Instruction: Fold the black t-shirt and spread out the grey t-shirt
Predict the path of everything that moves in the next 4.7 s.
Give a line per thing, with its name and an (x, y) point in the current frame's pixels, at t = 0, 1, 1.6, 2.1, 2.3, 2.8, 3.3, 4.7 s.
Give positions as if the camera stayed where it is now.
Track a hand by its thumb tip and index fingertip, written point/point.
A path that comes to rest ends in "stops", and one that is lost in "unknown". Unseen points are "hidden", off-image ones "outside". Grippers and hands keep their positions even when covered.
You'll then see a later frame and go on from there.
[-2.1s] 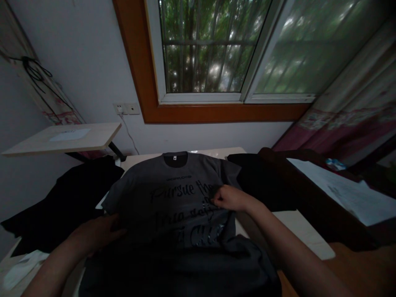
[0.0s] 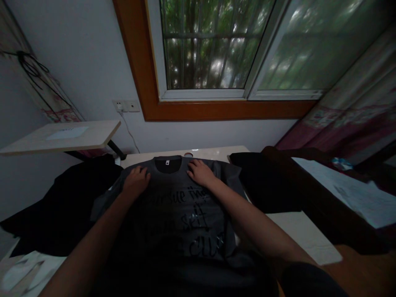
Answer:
left hand: (149, 174)/(147, 169) (145, 173)/(145, 164) (145, 172)/(144, 164) (145, 172)/(145, 164) (145, 172)/(145, 164) (147, 174)/(147, 164) (161, 171)/(155, 164) (143, 173)/(143, 166)
right hand: (188, 171)/(188, 165) (222, 161)/(220, 157) (230, 173)/(230, 171) (242, 155)/(247, 153) (239, 155)/(245, 153) (217, 153)/(217, 148) (176, 170)/(181, 161) (200, 166)/(201, 159)

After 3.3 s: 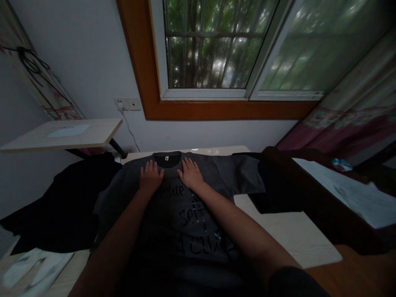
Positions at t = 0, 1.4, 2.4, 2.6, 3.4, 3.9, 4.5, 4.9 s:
left hand: (162, 170)/(156, 163) (144, 172)/(144, 165) (146, 174)/(145, 165) (147, 174)/(146, 165) (158, 179)/(158, 168) (159, 178)/(157, 166) (152, 175)/(148, 165) unknown
right hand: (178, 170)/(183, 161) (201, 165)/(203, 158) (201, 166)/(203, 159) (201, 166)/(203, 159) (202, 166)/(203, 159) (188, 165)/(191, 157) (186, 166)/(191, 158) (197, 165)/(200, 157)

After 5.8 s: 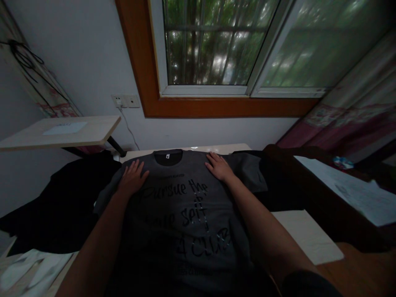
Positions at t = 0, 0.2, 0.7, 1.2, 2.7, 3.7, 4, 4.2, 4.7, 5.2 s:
right hand: (206, 164)/(207, 156) (209, 162)/(210, 155) (218, 159)/(217, 155) (215, 163)/(217, 157) (230, 161)/(227, 157) (252, 165)/(261, 159) (252, 158)/(256, 148) (240, 154)/(241, 143) (214, 166)/(206, 160) (234, 192)/(226, 185)

